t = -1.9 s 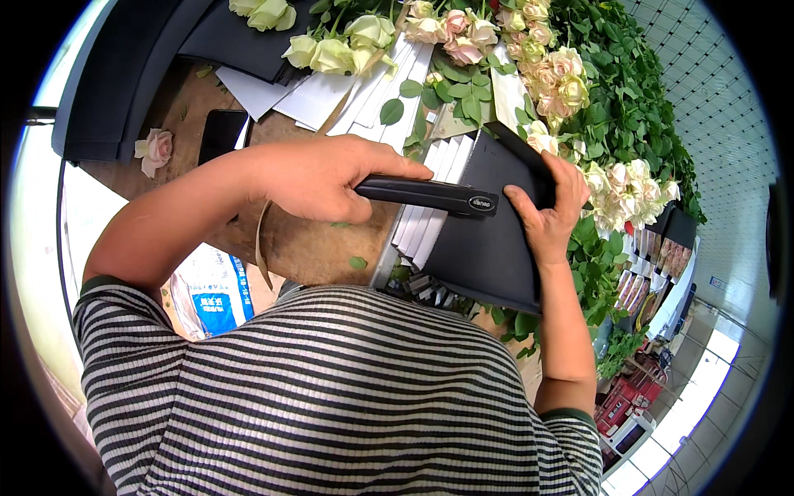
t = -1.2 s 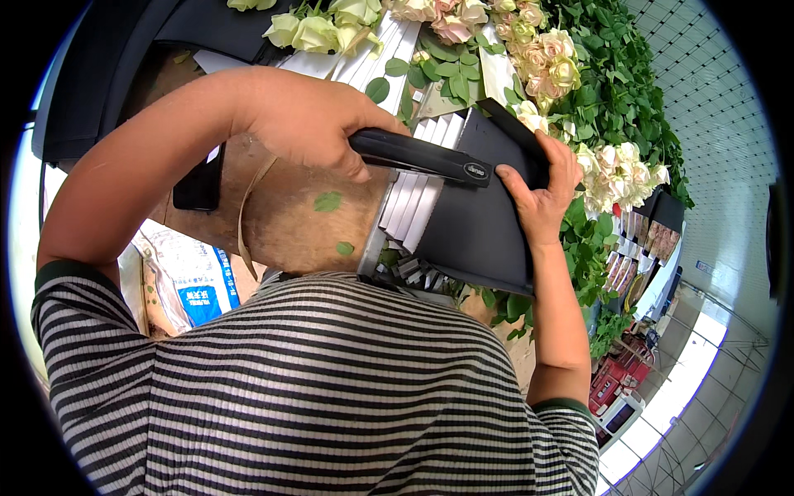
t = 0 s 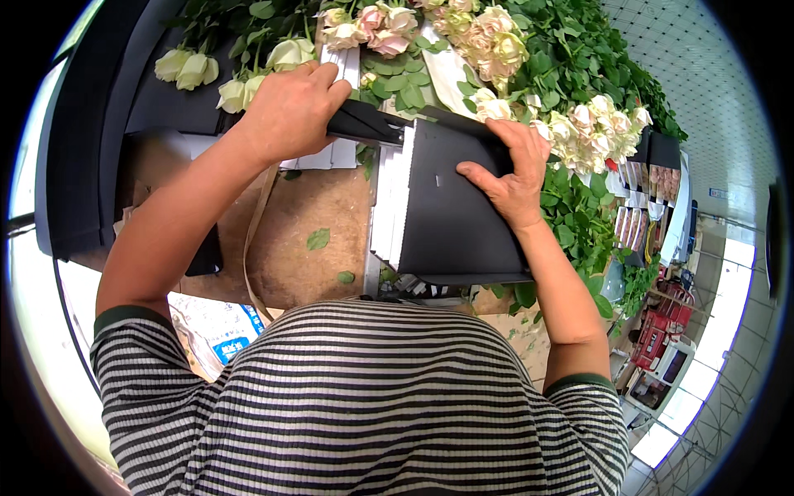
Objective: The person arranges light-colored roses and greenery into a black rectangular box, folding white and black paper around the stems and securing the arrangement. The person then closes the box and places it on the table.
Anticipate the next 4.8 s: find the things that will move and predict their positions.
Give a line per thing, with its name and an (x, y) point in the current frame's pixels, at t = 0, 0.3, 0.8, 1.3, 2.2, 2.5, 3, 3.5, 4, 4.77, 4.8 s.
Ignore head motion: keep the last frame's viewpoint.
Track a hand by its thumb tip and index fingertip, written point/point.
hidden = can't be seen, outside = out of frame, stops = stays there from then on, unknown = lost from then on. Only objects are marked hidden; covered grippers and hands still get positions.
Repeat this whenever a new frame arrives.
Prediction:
black stapler: (360, 124) (338, 152) (352, 263) (311, 237) (569, 184) (550, 203) (528, 192) (615, 216) (320, 197) (309, 228) (309, 228)
rose bouquet in black box wrap: (462, 201) (467, 198) (469, 187) (449, 186) (462, 188) (457, 187) (459, 185) (467, 186) (462, 202) (476, 179) (476, 179)
left hand: (323, 123)/(330, 96) (299, 153)/(335, 129) (315, 256)/(330, 231) (260, 238)/(289, 201) (477, 245)/(492, 187) (477, 241)/(489, 172) (472, 243)/(489, 172) (515, 244)/(516, 172) (348, 186)/(304, 134) (107, 223)/(93, 187) (109, 220)/(97, 183)
right hand: (459, 167)/(488, 124) (468, 163)/(497, 119) (471, 156)/(497, 114) (446, 153)/(476, 116) (557, 227)/(557, 176) (557, 229)/(549, 188) (531, 224)/(532, 190) (593, 233)/(596, 184) (432, 298)/(418, 251) (393, 257)/(385, 230) (392, 263)/(384, 236)

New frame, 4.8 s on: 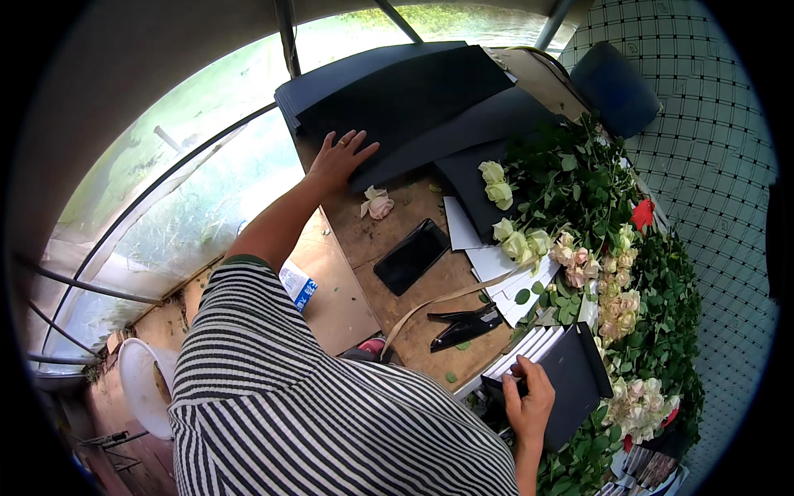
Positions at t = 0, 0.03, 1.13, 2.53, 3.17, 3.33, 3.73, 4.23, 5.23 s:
stack of long black paper sheets: (397, 105) (397, 105) (380, 104) (384, 68) (389, 62) (389, 62) (386, 60) (387, 55) (385, 77)
red wrapped pack of staple boxes: hidden hidden hidden hidden (361, 96) (364, 99) (369, 105) (368, 106) (402, 88)
left hand: (343, 169)/(369, 145) (346, 171)/(373, 147) (284, 103)/(271, 107) (282, 76)/(288, 79) (297, 47)/(302, 53) (293, 46)/(302, 52) (295, 44)/(303, 48) (302, 34)/(312, 40) (326, 33)/(325, 42)
right hand: (506, 381)/(517, 363) (503, 383)/(515, 365) (403, 202)/(405, 189) (348, 75)/(344, 83) (348, 103)/(372, 74) (355, 110)/(370, 73) (365, 116)/(378, 84) (362, 114)/(376, 86) (402, 69)/(421, 63)

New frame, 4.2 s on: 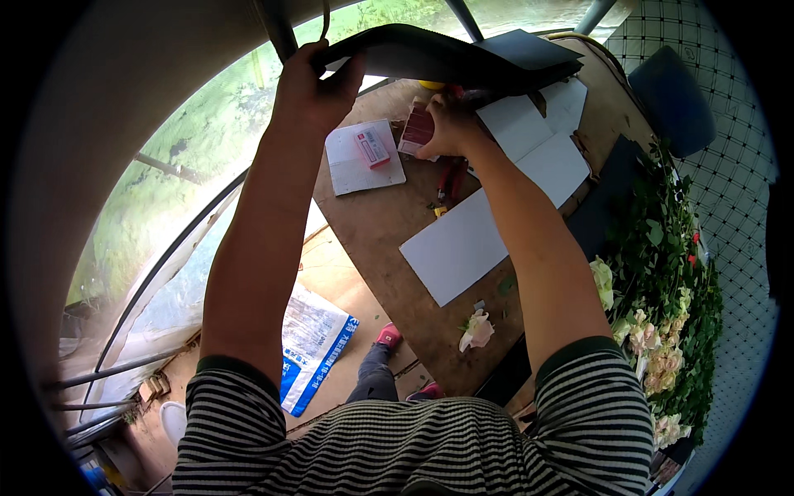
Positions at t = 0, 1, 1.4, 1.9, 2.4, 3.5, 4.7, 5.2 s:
stack of long black paper sheets: (447, 60) (427, 96) (435, 114) (464, 81) (509, 60) (465, 65) (446, 70) (431, 83)
red wrapped pack of staple boxes: (419, 130) (470, 109) (505, 67) stops
opened red pack of staple boxes: hidden hidden hidden hidden (469, 87) (536, 61) (501, 94) (501, 94)
small red and white staple box: (372, 148) (372, 148) (372, 148) (372, 148) (372, 148) (372, 148) (372, 148) (394, 155)
yellow tape roll: (432, 83) (432, 83) (432, 83) (432, 83) (432, 83) (432, 83) hidden (405, 155)
left hand: (320, 43)/(337, 50) (379, 47)/(363, 52) (343, 143)/(313, 148) (376, 90)/(379, 104) outside/(417, 3) (420, 32)/(424, 36) (410, 39)/(414, 43) (364, 102)/(368, 105)
right hand: (421, 156)/(432, 105) (490, 99)/(506, 82) (502, 144)/(501, 152) (495, 115)/(485, 124) (460, 135)/(457, 116) (527, 58)/(531, 46) (413, 80)/(413, 65) (404, 161)/(405, 139)

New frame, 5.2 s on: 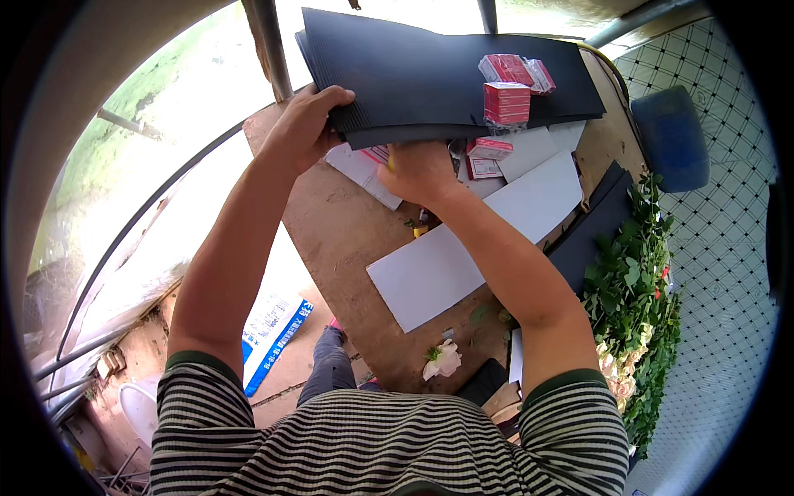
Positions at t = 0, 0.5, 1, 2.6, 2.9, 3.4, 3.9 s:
stack of long black paper sheets: (447, 84) (452, 95) (514, 91) stops
small red and white staple box: (376, 154) (447, 102) (442, 96) stops
yellow tape roll: (391, 159) (475, 122) (539, 277) outside outside (567, 487) (578, 476)
left hand: (352, 87)/(355, 90) (337, 142)/(298, 117) (485, 155)/(494, 140) (520, 440)/(539, 421) (553, 440)/(561, 419) (538, 433)/(534, 420) (510, 438)/(509, 418)
right hand: (386, 160)/(391, 135) (456, 125)/(468, 100) (573, 249)/(554, 243) outside outside (590, 489)/(592, 482) outside

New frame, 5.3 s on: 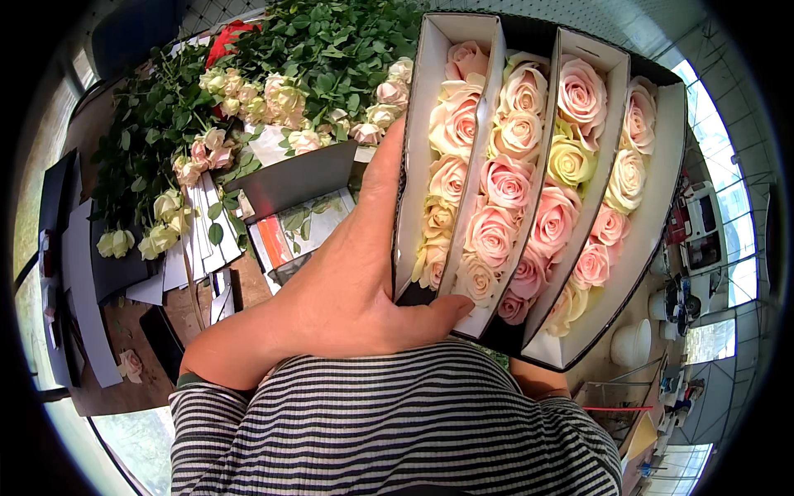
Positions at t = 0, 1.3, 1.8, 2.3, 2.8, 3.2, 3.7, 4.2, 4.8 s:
rose bouquet in black box wrap: (533, 186) (645, 305) (649, 208) (573, 51) (538, 44) (539, 53) (539, 53) (539, 53) hidden
left hand: (457, 312)/(415, 112) (648, 329)/(674, 271) (646, 203)/(631, 152) (569, 69)/(542, 42) (533, 56)/(508, 43) (513, 44)/(499, 40) (663, 211)/(660, 202) (647, 256)/(643, 257) (647, 227)/(645, 229)
right hand: (570, 223)/(537, 196) (648, 341)/(646, 321) (682, 234)/(675, 221) (631, 46)/(612, 44) (566, 38)/(560, 38) (622, 174)/(620, 157) (639, 293)/(639, 292) (637, 290)/(637, 288) (630, 285)/(629, 286)

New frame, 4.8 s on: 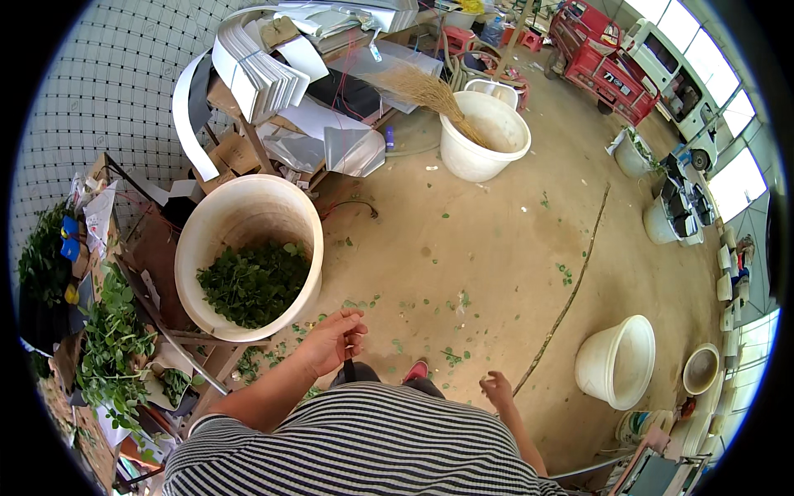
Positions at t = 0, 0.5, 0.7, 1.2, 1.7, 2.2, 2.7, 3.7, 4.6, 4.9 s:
straw broom: (432, 99) (432, 99) (432, 99) (432, 82) (500, 62) (513, 83) stops
tied bundle of white cardboard strips: (370, 77) (370, 77) (370, 77) (370, 77) (370, 77) (370, 77) (392, 93) (394, 101) stops
left hand: (353, 320)/(360, 318) (393, 184)/(381, 190) (401, 125)/(383, 136) (420, 57)/(417, 60) (484, 22)/(480, 15) (405, 91)/(404, 104) (394, 98)/(387, 114) (409, 131)/(407, 141) (383, 110)/(387, 120) (378, 118)/(384, 124)
right hand: (478, 381)/(486, 372) (462, 209)/(466, 199) (474, 210)/(476, 208) (465, 134)/(469, 134) (492, 78)/(506, 73) (453, 70)/(455, 69) (421, 91)/(425, 103) (444, 127)/(440, 133) (414, 102)/(414, 109) (416, 103)/(415, 113)

